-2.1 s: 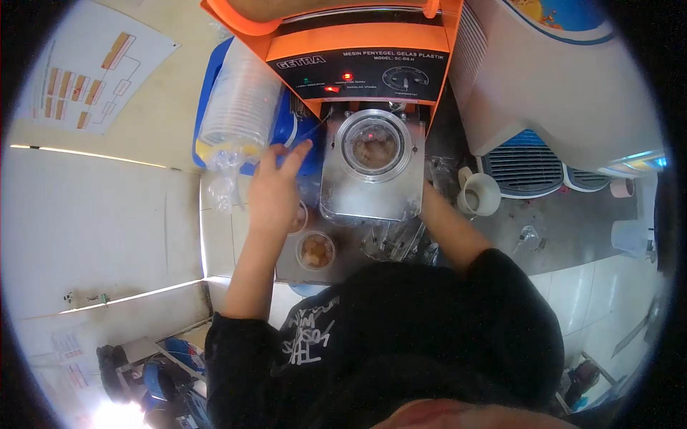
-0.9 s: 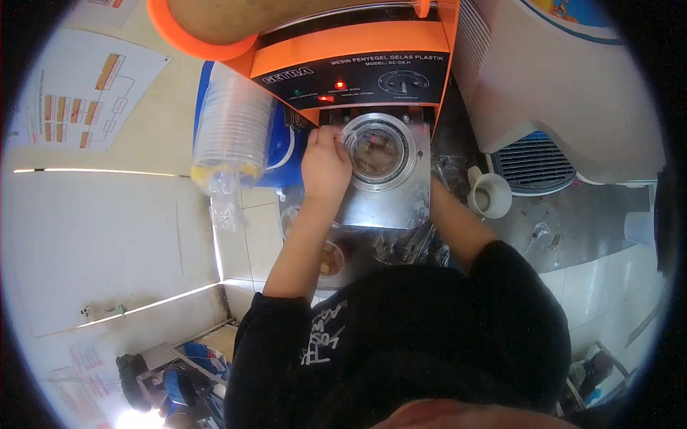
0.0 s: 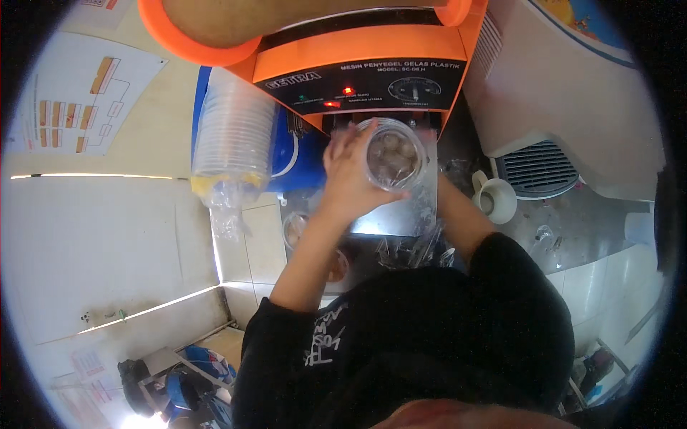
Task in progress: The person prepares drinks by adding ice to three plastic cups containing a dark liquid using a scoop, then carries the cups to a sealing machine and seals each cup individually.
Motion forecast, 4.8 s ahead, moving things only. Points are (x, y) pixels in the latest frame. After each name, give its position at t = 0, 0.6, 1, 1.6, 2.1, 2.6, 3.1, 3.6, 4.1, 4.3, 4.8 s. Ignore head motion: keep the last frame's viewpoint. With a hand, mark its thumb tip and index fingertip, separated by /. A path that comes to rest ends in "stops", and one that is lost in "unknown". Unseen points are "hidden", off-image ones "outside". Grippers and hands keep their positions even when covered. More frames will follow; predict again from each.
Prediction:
plastic cup of iced dark drink: (393, 157) (380, 257) (471, 285) (594, 236) stops
plastic cup of iced dark drink: (338, 266) (338, 266) (338, 266) (338, 266) (326, 281) (373, 141) (384, 155) stops
clear plastic sealing film: (408, 251) (408, 251) (408, 251) (408, 251) (408, 251) (408, 251) (351, 211) (345, 221) (323, 233) (340, 240) (364, 236)
left hand: (399, 192)/(371, 129) (420, 269)/(365, 193) (471, 304)/(467, 223) (316, 271)/(293, 261) (340, 295)/(298, 267) (399, 173)/(340, 126) (337, 164)/(318, 157) (335, 180)/(340, 177) (319, 213)/(326, 210) (333, 228)/(340, 226) (343, 242)/(342, 239)
right hand: (389, 142)/(372, 141) (458, 243)/(456, 229) (459, 291)/(482, 226) (582, 229)/(596, 216) (521, 241)/(529, 224) (404, 159)/(385, 158) (394, 156)/(375, 157) (438, 186)/(439, 171) (387, 129)/(384, 115) (417, 142)/(415, 133) (425, 193)/(426, 187)

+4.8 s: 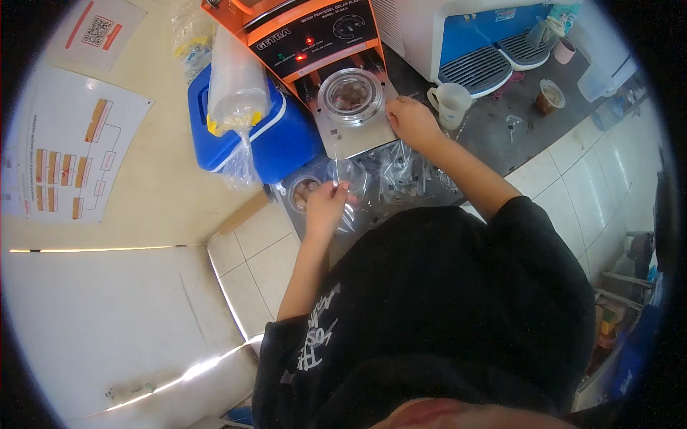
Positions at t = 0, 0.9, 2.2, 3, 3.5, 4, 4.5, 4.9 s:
sealer lever with black handle: hidden hidden hidden (457, 36) outside (436, 55) hidden (446, 37)
clear plastic sealing film: (363, 180) (378, 193) (375, 115) (386, 132) stops
left hand: (345, 185)/(344, 188) (362, 222)/(361, 228) (352, 96)/(358, 77) (363, 29)/(345, 7) (351, 26)/(334, 1) (362, 31)/(338, 8) (356, 17)/outside (354, 26)/(334, 0)
right hand: (393, 114)/(392, 110) (393, 142)/(389, 141) (370, 60)/(365, 49) (404, 16)/(415, 22) outside (396, 36)/(411, 31) unknown

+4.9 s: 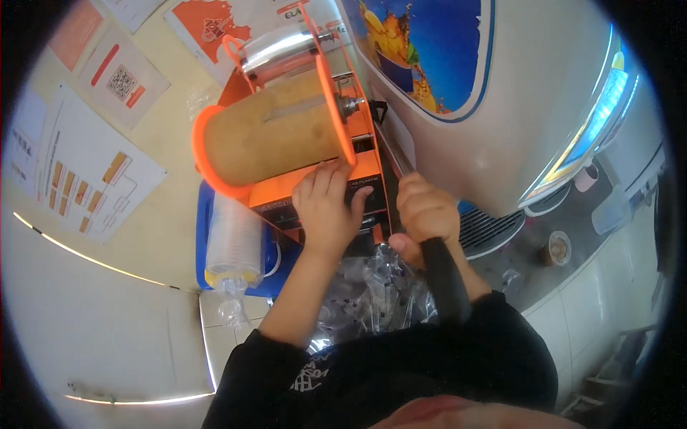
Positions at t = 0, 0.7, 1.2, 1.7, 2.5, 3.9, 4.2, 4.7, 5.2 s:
metal sliding tray of the sealer: hidden hidden (336, 230) (356, 219) (352, 259) (354, 268) stops
sealer lever with black handle: (442, 273) (462, 189) (472, 198) hidden hidden hidden hidden hidden hidden
long twisted metal bar spoon: hidden hidden (398, 330) (398, 330) (491, 285) (465, 325) (369, 278) (380, 261) (366, 240)
left hand: (366, 190)/(351, 158) (361, 200)/(354, 170) (349, 247)/(354, 233) (350, 229)/(359, 213) (359, 281)/(372, 264) (372, 292)/(379, 275) (372, 289)/(379, 274) (380, 288)/(385, 270) (381, 286)/(384, 269)
right hand: (387, 248)/(416, 241) (392, 117)/(393, 97) (390, 157)/(396, 158) (473, 198)/(467, 176) (493, 259)/(493, 265) (460, 305)/(458, 307) (376, 276)/(378, 269) (352, 258)/(350, 249) (354, 255)/(357, 248)

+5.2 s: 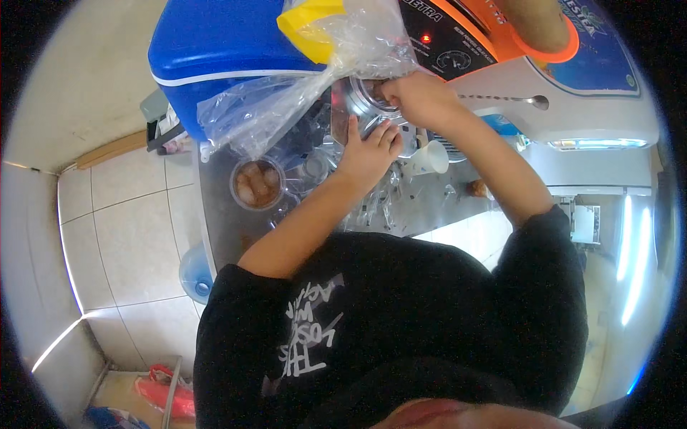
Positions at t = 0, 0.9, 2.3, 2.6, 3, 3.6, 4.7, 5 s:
metal sliding tray of the sealer: (369, 123) (369, 123) (369, 123) (369, 123) (368, 124) (381, 140) stops
clear plastic sealing film: (378, 202) (378, 202) (366, 190) (345, 165) (304, 175) (381, 169) stops
long twisted metal bar spoon: (472, 98) (472, 96) hidden (409, 200) (423, 193) stops
left hand: (385, 153)/(396, 135) (386, 154)/(395, 138) (378, 149)/(388, 135) (317, 122)/(326, 108) (283, 163)/(283, 135) (377, 139)/(378, 109) (353, 202)/(350, 204) (346, 186)/(354, 200)
right hand: (397, 106)/(391, 101) (405, 115)/(400, 112) (433, 120)/(429, 119) (367, 205)/(364, 200) (384, 134)/(367, 131) (369, 139)/(360, 122) (346, 130)/(332, 124) (345, 133)/(332, 128)

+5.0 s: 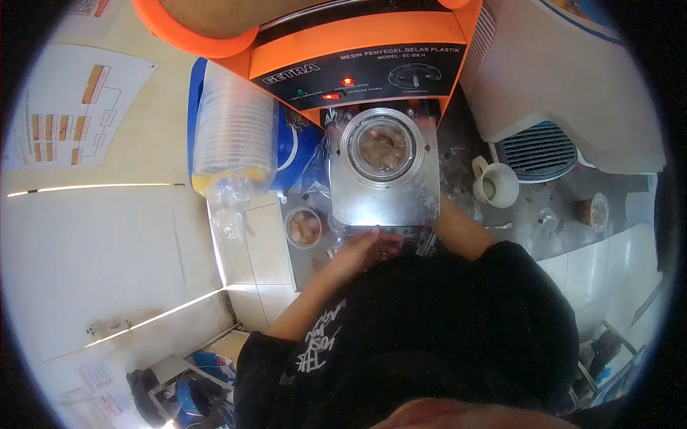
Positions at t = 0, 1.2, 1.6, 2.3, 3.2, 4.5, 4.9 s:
plastic cup of iced dark drink: (382, 145) hidden hidden hidden hidden (368, 109) (381, 143)
metal sliding tray of the sealer: (384, 189) (380, 114) hidden hidden hidden (372, 153) (394, 188)
left hand: (377, 227)/(397, 237) (376, 117)/(390, 121) (439, 94)/(441, 49) (416, 63)/(428, 28) (419, 62)/(425, 32) (382, 189)/(379, 174) (386, 244)/(389, 224)

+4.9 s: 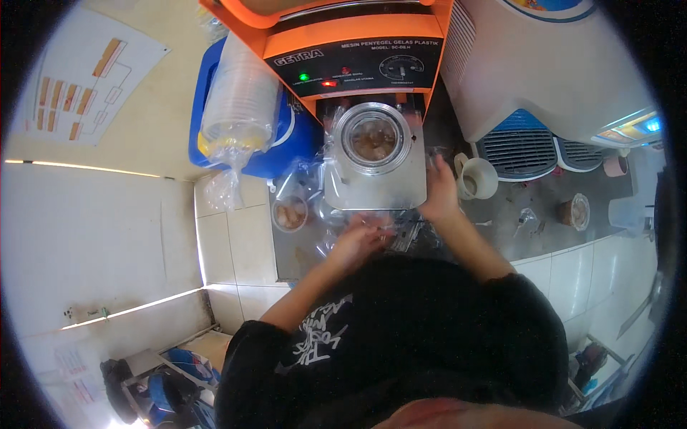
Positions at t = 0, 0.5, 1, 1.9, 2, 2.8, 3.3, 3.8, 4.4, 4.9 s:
plastic cup of iced dark drink: (372, 137) (380, 147) (390, 152) (549, 258) (567, 264) (592, 225) stops
plastic cup of iced dark drink: (290, 213) (290, 213) (290, 213) (290, 213) (290, 213) (285, 198) (272, 240) (342, 153) (372, 135) (372, 139)
clear plastic sealing film: (360, 225) (360, 225) (360, 225) (360, 225) (360, 225) (360, 225) (344, 219) (368, 227) stops
left hand: (371, 227)/(374, 210) (368, 173)/(347, 115) (408, 200)/(389, 126) (500, 276)/(521, 220) (477, 268)/(486, 218) (308, 210)/(277, 181) (285, 254)/(267, 220) (358, 189)/(328, 127) (393, 151)/(362, 108) (330, 148)/(320, 146)
right hand: (425, 162)/(412, 154) (392, 136)/(377, 133) (445, 195)/(438, 182) (538, 274)/(556, 236) (558, 275)/(570, 246) (569, 242)/(576, 239) (333, 230)/(317, 204) (363, 257)/(349, 249) (390, 142)/(371, 136) (402, 146)/(385, 143)

